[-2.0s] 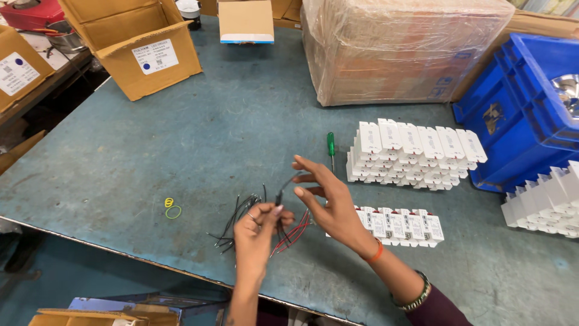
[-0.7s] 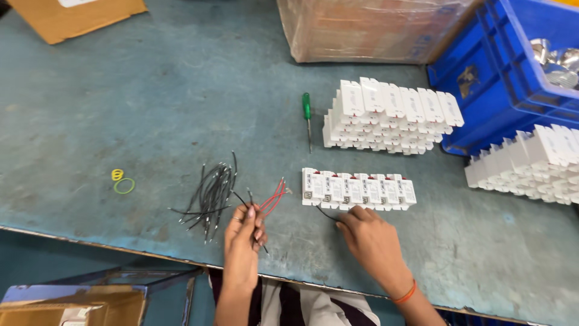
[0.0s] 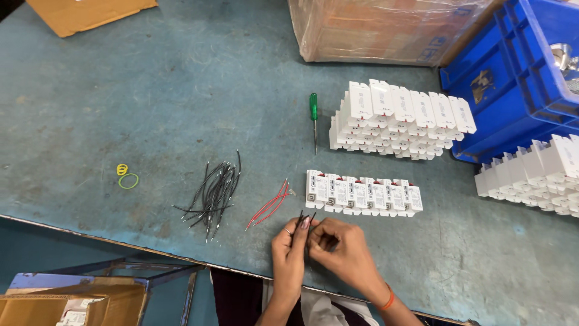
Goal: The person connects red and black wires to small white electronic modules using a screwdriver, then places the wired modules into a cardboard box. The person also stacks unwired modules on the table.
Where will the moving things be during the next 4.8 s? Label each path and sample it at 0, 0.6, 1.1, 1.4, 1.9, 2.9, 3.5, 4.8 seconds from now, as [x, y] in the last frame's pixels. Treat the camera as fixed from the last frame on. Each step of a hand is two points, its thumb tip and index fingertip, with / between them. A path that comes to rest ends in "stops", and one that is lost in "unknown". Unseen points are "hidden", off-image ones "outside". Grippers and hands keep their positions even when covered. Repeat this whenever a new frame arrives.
small bunch of black wires: [304, 228] [230, 246] [212, 255] [232, 244] [233, 238] [211, 240] [216, 217] [190, 252]
left hand: [302, 222]/[314, 225] [223, 238]/[238, 243] [193, 243]/[206, 241] [214, 228]/[226, 218] [220, 227]/[233, 224] [207, 230]/[218, 221] [220, 211]/[227, 211] [210, 242]/[216, 242]
right hand: [311, 245]/[315, 242] [257, 210]/[256, 202] [240, 219]/[244, 213] [258, 247]/[262, 241] [258, 236]/[261, 230] [230, 212]/[227, 204] [236, 206]/[240, 206] [263, 136]/[254, 125]

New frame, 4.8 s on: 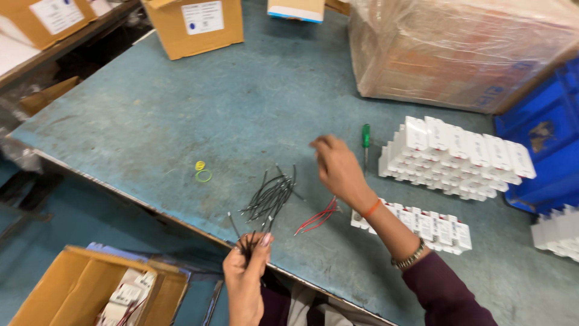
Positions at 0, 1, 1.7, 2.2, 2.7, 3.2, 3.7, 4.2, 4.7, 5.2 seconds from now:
green-handled screwdriver: [365, 143] [424, 187] [457, 271] [480, 257] [556, 273] [499, 282] [483, 277] [450, 256] [440, 256] [447, 256]
small bunch of black wires: [248, 246] [308, 237] [334, 223] [341, 224] [348, 240] [367, 257] [371, 255] stops
row of white electronic modules: [413, 226] [413, 226] [413, 226] [407, 227] [437, 242] stops
left hand: [265, 241]/[270, 243] [330, 237]/[325, 235] [347, 223]/[345, 224] [350, 226]/[347, 231] [357, 243]/[358, 244] [372, 257]/[375, 250] [379, 258]/[371, 262] [378, 257]/[371, 262] [377, 256]/[375, 257] [376, 256]/[374, 258]
right hand: [322, 158]/[316, 147] [416, 178]/[414, 173] [485, 246]/[464, 272] [468, 238]/[470, 237] [576, 243]/[537, 261] [530, 256]/[505, 281] [529, 254]/[499, 280] [489, 233]/[468, 260] [475, 232]/[456, 260] [485, 236]/[463, 262]

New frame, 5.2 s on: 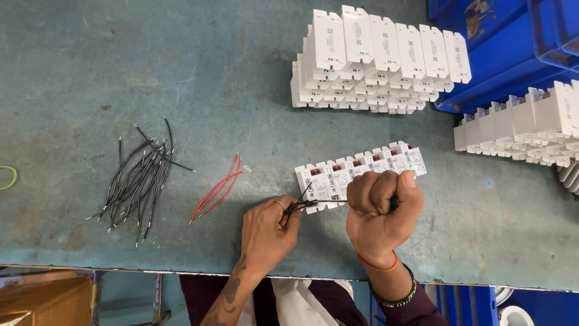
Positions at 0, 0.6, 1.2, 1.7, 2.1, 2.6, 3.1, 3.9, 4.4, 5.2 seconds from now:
green-handled screwdriver: [371, 201] [364, 199] [364, 199] [367, 202] [369, 202] [357, 204] [389, 206] [395, 204] [393, 204] [387, 205]
small bunch of black wires: [294, 207] [296, 204] [299, 204] [301, 204] [302, 205] [240, 208] [289, 219] [314, 206] [319, 202] [327, 206]
left hand: [297, 210]/[294, 211] [297, 207]/[296, 204] [298, 206]/[297, 205] [297, 208]/[297, 203] [300, 209]/[300, 204] [244, 211]/[247, 198] [309, 218]/[308, 218] [321, 207]/[318, 206] [321, 206]/[320, 203] [326, 210]/[326, 202]
right hand: [412, 179]/[387, 210] [405, 176]/[380, 209] [401, 177]/[378, 207] [402, 181]/[378, 210] [402, 181]/[379, 211] [393, 180]/[371, 210] [435, 186]/[403, 213] [435, 182]/[407, 211] [433, 184]/[406, 212] [421, 181]/[398, 211]

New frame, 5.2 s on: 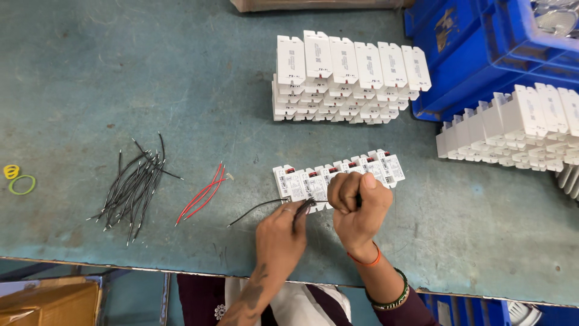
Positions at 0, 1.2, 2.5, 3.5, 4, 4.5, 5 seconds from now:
green-handled screwdriver: [346, 201] [372, 197] [372, 195] [366, 199] [370, 182] [406, 187] [406, 183]
small bunch of black wires: [302, 208] [313, 226] [316, 201] [297, 212] [312, 227] [329, 204] [330, 192]
left hand: [301, 211]/[301, 204] [318, 224]/[314, 220] [315, 203]/[313, 200] [300, 215]/[300, 203] [313, 227]/[313, 220] [338, 202]/[337, 198] [335, 191]/[335, 185]
right hand: [372, 176]/[359, 207] [406, 178]/[384, 204] [402, 173]/[385, 202] [398, 175]/[382, 204] [397, 152]/[382, 184] [448, 161]/[422, 190] [441, 159]/[418, 189]

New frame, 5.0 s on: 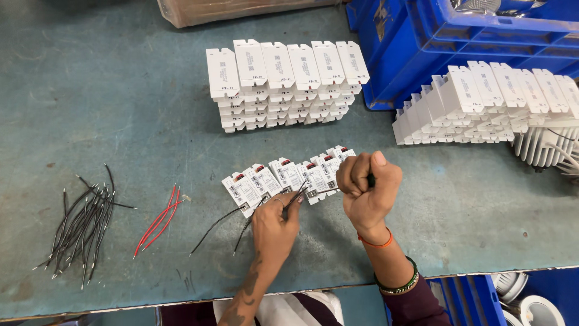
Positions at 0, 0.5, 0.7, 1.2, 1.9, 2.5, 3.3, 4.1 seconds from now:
green-handled screwdriver: [355, 184] [347, 185] [341, 186] [340, 186] [340, 187] [351, 183] [385, 181] [372, 178]
small bunch of black wires: [293, 200] [301, 197] [305, 196] [309, 193] [291, 203] [287, 227] [307, 202] [327, 188]
left hand: [298, 199]/[298, 193] [302, 201]/[301, 200] [302, 201]/[302, 199] [301, 202]/[305, 196] [285, 208]/[286, 204] [296, 220]/[296, 213] [318, 202]/[316, 202] [325, 195]/[325, 190]
right hand: [382, 157]/[369, 187] [372, 157]/[362, 189] [364, 159]/[357, 190] [359, 161]/[353, 192] [359, 162]/[354, 192] [374, 155]/[364, 186] [416, 158]/[401, 186] [397, 155]/[386, 185]

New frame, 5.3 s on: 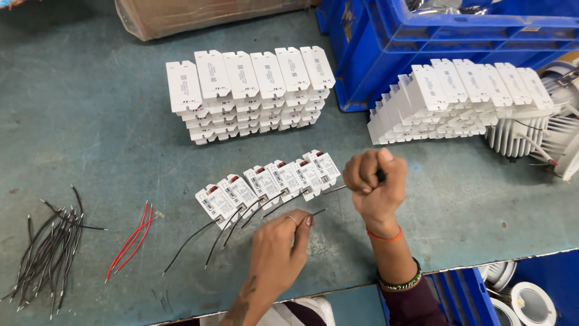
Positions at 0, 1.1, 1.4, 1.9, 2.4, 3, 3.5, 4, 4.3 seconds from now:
green-handled screwdriver: [364, 181] [363, 170] [366, 168] [356, 167] [361, 167] [387, 168] [388, 170] [311, 198] [247, 220]
bunch of red wires: [130, 242] [130, 242] [130, 242] [130, 242] [130, 242] [130, 242] [134, 229] [117, 227] [187, 227]
small bunch of black wires: [310, 216] [316, 185] [317, 184] [316, 185] [319, 184] hidden hidden hidden hidden
left hand: [304, 219]/[306, 219] [315, 191]/[314, 184] [316, 191]/[314, 185] [317, 191]/[315, 184] [317, 193]/[319, 183] [210, 263]/[208, 254] [136, 240]/[122, 236] [113, 242]/[115, 239] [175, 236]/[190, 227]
right hand: [388, 152]/[375, 184] [387, 143]/[376, 173] [393, 143]/[381, 173] [377, 139]/[371, 170] [385, 139]/[376, 171] [422, 145]/[404, 177] [414, 148]/[395, 175] [337, 175]/[333, 206] [253, 194]/[274, 221]

